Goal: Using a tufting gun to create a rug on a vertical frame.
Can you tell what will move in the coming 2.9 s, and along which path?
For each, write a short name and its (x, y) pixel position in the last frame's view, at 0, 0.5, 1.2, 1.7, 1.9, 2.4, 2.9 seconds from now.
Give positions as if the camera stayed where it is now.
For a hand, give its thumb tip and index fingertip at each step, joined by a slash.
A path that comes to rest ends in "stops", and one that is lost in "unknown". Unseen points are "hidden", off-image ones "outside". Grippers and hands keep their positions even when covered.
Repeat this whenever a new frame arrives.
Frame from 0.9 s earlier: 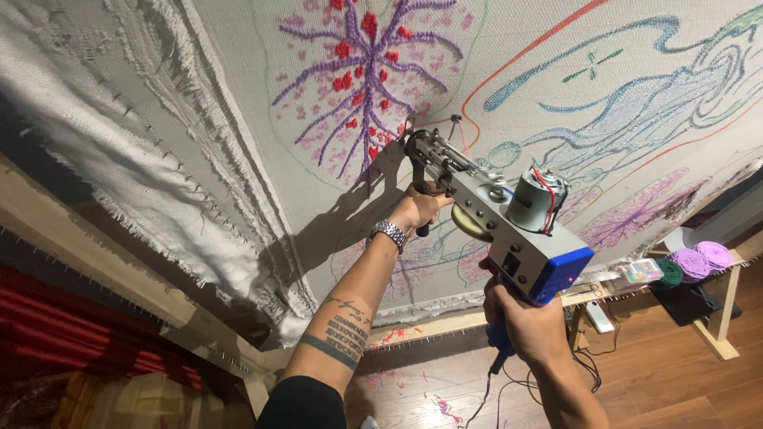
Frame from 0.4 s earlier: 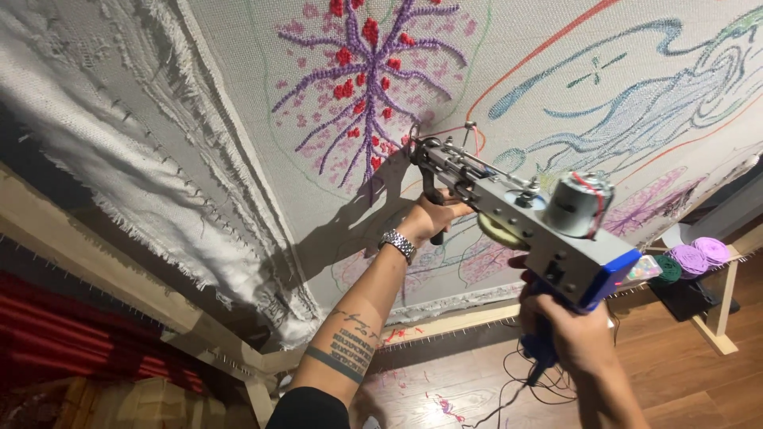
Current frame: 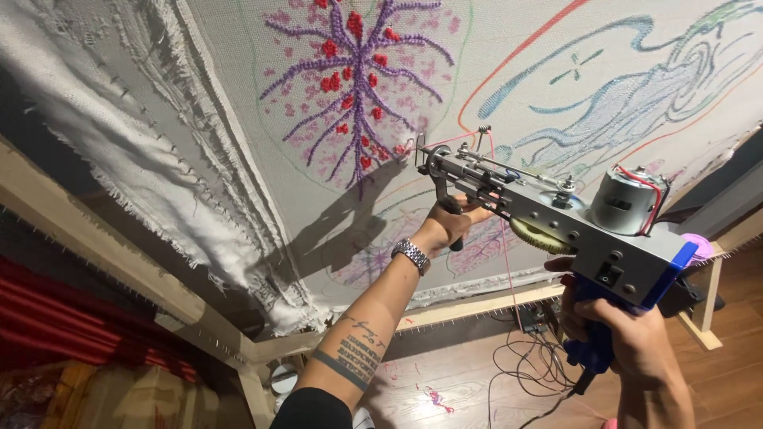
left hand: (491, 212)/(490, 214) (483, 201)/(481, 201) (407, 167)/(407, 168) (398, 153)/(396, 141) (399, 151)/(398, 142) (400, 170)/(398, 166) (407, 147)/(410, 139)
right hand: (583, 310)/(571, 287) (585, 307)/(556, 258) (575, 301)/(548, 254) (573, 297)/(549, 259) (574, 297)/(549, 259) (579, 299)/(549, 255) (583, 301)/(553, 255)

